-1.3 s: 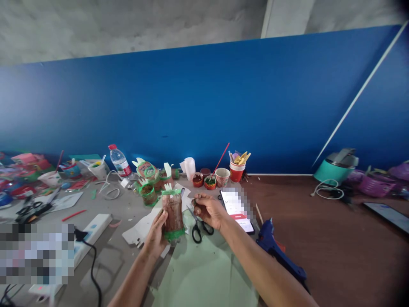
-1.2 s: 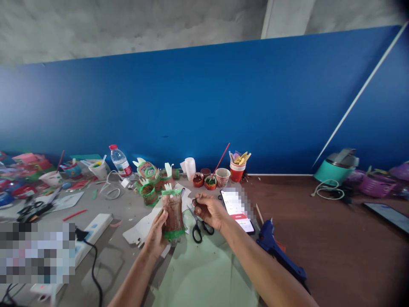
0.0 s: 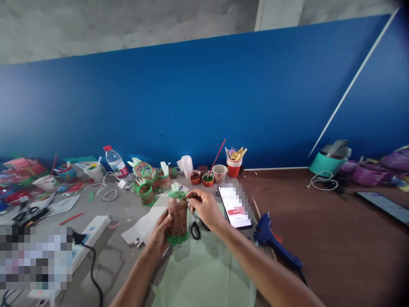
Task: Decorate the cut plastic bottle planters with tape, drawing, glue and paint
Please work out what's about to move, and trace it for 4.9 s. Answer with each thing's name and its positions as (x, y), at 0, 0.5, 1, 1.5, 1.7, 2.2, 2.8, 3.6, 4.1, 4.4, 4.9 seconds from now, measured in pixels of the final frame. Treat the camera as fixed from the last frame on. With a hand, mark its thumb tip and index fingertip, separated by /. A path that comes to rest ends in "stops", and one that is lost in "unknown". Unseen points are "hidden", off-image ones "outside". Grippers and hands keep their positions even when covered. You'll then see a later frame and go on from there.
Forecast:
brown bottle planter with green trim: (178, 217) (178, 218) (179, 219) (181, 220) (181, 220) (177, 218) (176, 217) (171, 212) stops
left hand: (174, 215)/(178, 206) (174, 216)/(178, 207) (175, 216)/(179, 207) (177, 217)/(180, 206) (176, 217)/(178, 204) (172, 215)/(175, 207) (171, 215)/(176, 207) (165, 209)/(173, 206) (166, 211)/(174, 207) stops
right hand: (189, 199)/(187, 198) (188, 200)/(187, 200) (188, 201)/(185, 201) (189, 201)/(190, 200) (189, 201)/(193, 198) (190, 197)/(186, 199) (191, 199)/(182, 198) (204, 187)/(206, 195) (199, 191)/(201, 186) (195, 191)/(200, 194) (193, 195)/(197, 198)

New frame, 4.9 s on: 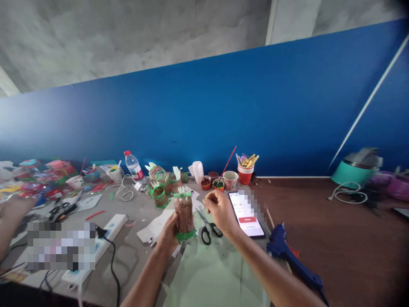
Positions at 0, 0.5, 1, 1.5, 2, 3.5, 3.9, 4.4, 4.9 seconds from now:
pen: hidden hidden hidden hidden hidden (208, 207) (218, 188) (207, 216) (202, 216)
right hand: (204, 199)/(207, 202) (202, 203)/(205, 205) (196, 209)/(196, 214) (199, 218)/(197, 219) (199, 214)/(196, 215) (212, 214)/(209, 207) (211, 188)/(209, 183) (198, 208)/(189, 205) (195, 210)/(190, 210)

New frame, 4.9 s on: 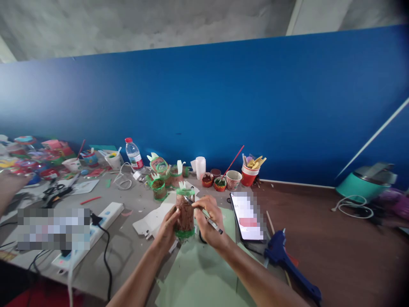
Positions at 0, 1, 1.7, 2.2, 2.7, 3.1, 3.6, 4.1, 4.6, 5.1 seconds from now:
pen: (204, 215) (208, 212) (208, 211) (207, 211) (207, 213) (207, 210) (206, 213) (209, 209) (212, 204) (212, 204)
right hand: (198, 208)/(192, 208) (200, 204)/(194, 205) (201, 203)/(195, 205) (200, 203)/(194, 205) (199, 204)/(193, 205) (201, 203)/(194, 204) (200, 205)/(193, 205) (202, 202)/(196, 203) (206, 197)/(201, 198) (205, 197)/(201, 199)

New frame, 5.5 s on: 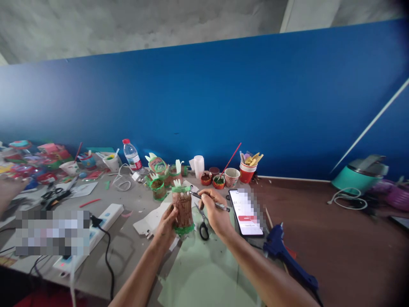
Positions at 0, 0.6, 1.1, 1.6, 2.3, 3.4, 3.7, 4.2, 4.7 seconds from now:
right hand: (203, 195)/(199, 198) (204, 195)/(199, 197) (203, 196)/(198, 198) (204, 195)/(199, 196) (201, 196)/(199, 189) (201, 196)/(202, 195) stops

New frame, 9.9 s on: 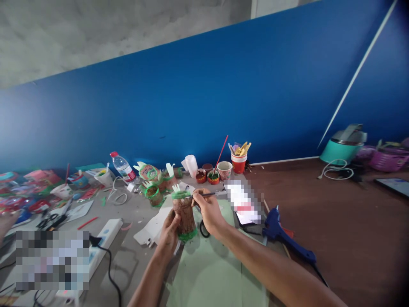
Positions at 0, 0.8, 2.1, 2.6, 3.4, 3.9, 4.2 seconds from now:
pen: (208, 195) (204, 199) (207, 197) (206, 198) (202, 208) (198, 216) (205, 196)
right hand: (193, 194)/(194, 198) (190, 198)/(189, 199) (192, 196)/(192, 199) (191, 198)/(190, 200) (186, 203)/(182, 204) (185, 207)/(179, 206) (191, 196)/(190, 195)

